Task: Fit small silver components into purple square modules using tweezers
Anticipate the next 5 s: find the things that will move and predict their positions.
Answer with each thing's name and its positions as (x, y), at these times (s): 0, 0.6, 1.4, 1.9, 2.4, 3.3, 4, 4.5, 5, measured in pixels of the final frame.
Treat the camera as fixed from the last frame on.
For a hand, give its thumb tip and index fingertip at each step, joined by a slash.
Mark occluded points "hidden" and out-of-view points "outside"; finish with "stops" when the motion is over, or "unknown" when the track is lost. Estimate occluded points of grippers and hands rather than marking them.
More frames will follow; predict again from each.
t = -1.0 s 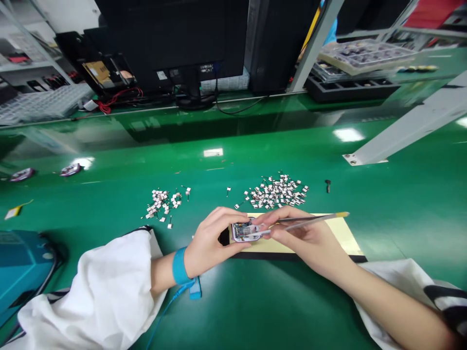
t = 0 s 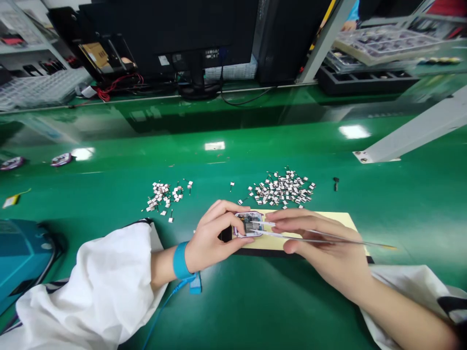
purple square module: (250, 225) (250, 230) (253, 234) (252, 238) (253, 239) (252, 238) (257, 244) (199, 169) (137, 157)
metal tweezers with yellow end: (323, 238) (313, 237) (319, 245) (330, 265) (332, 268) (334, 273) (335, 271) hidden hidden
left hand: (253, 240)/(244, 236) (257, 249)/(241, 240) (256, 256)/(251, 249) (258, 262)/(246, 242) (259, 264)/(247, 244) (259, 265)/(251, 235) (261, 264)/(253, 249) (208, 182)/(200, 178) (144, 159)/(139, 148)
right hand: (276, 245)/(273, 231) (276, 246)/(276, 235) (275, 251)/(278, 242) (280, 270)/(280, 256) unknown

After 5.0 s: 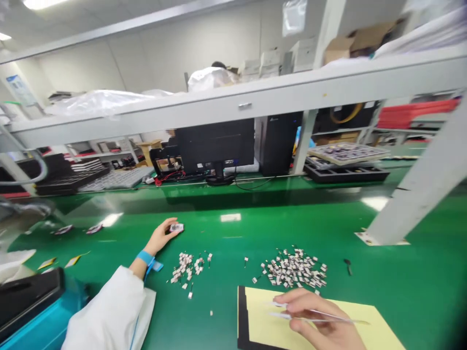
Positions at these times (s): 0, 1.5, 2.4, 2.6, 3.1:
purple square module: (177, 227) (161, 224) stops
metal tweezers with yellow end: hidden (280, 292) (245, 318) (252, 313) (265, 290)
small silver component: hidden hidden (236, 276) (235, 276) (244, 297)
left hand: (182, 229)/(179, 220) (216, 246)/(218, 245) (238, 279)/(238, 279) (236, 279)/(236, 274) (241, 305)/(243, 297)

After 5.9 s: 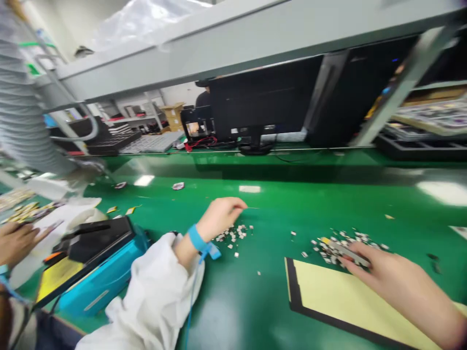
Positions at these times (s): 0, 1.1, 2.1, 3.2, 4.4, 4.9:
metal tweezers with yellow end: (349, 253) (301, 304) (312, 271) (334, 264) (348, 261) (349, 255)
left hand: (241, 211)/(248, 211) (294, 265)/(292, 263) (290, 256)/(299, 257) (305, 268)/(313, 263) (307, 275)/(307, 257) (292, 251)/(303, 249)
right hand: (341, 255)/(349, 259) (315, 298)/(295, 278) (309, 279)/(316, 290) (312, 266)/(315, 276) (318, 269)/(328, 279) (325, 259)/(335, 266)

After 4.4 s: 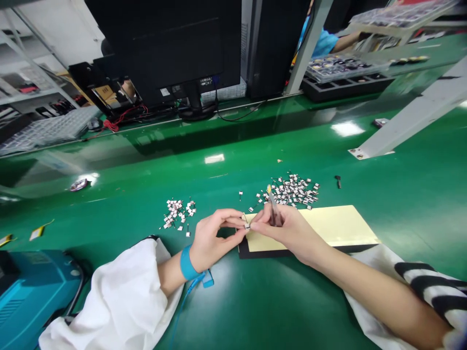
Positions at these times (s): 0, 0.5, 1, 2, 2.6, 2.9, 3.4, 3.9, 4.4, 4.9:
metal tweezers with yellow end: (274, 206) (279, 199) (280, 191) (246, 251) (268, 215) (272, 210) (268, 214) (265, 216) (273, 211) (283, 191)
small silver component: hidden hidden hidden (223, 207) (239, 214) (245, 221) (244, 224) (244, 226) (248, 229) hidden
left hand: (246, 232)/(242, 216) (232, 214)/(241, 208) (189, 202)/(197, 205) (225, 205)/(226, 202) (240, 216)/(236, 211) (246, 224)/(253, 216) (240, 226)/(242, 224) (240, 228)/(242, 228) (243, 231)/(242, 226) (242, 219)/(243, 212)
right hand: (250, 225)/(263, 228) (261, 210)/(270, 212) (275, 197)/(280, 201) (252, 252)/(249, 245) (249, 235)/(255, 238) (252, 229)/(255, 233) (248, 226)/(250, 232) (246, 227)/(250, 233) (254, 230)/(267, 232) (274, 206)/(273, 203)

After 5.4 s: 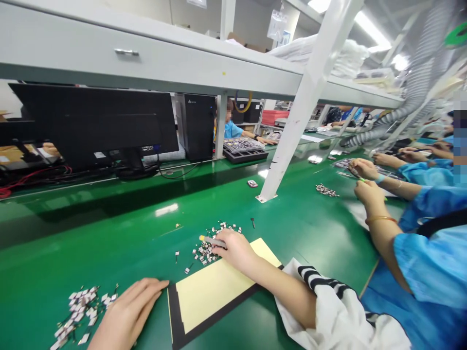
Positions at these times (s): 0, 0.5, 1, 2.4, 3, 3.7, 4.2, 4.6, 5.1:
metal tweezers with yellow end: (215, 242) (185, 346) outside outside (181, 336) (187, 284) (189, 286) stops
small silver component: hidden hidden hidden hidden (159, 282) (172, 308) stops
left hand: (157, 294)/(168, 284) (159, 286)/(166, 280) (157, 285)/(162, 277) (162, 284)/(162, 280) (164, 285)/(162, 282) (170, 312)/(175, 302) (169, 312)/(175, 305) stops
right hand: (214, 248)/(215, 247) outside/(184, 319) (192, 338)/(185, 327) outside/(186, 330) (188, 343)/(185, 331) (168, 307)/(180, 310) (172, 313)/(182, 313) stops

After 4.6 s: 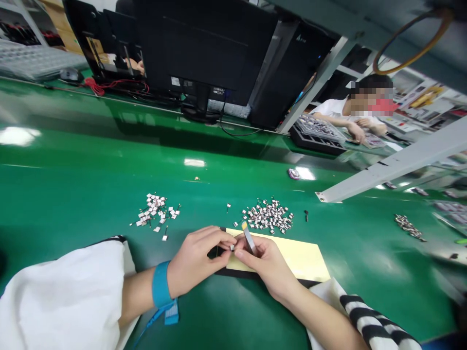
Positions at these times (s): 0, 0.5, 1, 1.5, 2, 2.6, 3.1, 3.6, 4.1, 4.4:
metal tweezers with yellow end: (250, 240) (249, 239) (248, 239) (250, 239) (248, 239) (247, 239) (253, 238) (263, 239) (261, 241) (256, 242)
right hand: (234, 252)/(237, 255) (232, 252)/(237, 255) (231, 249)/(235, 254) (234, 249)/(238, 256) (234, 248)/(236, 256) (232, 249)/(235, 255) (231, 252)/(240, 259) (235, 252)/(248, 260) (235, 253)/(237, 254) (235, 251)/(238, 255)

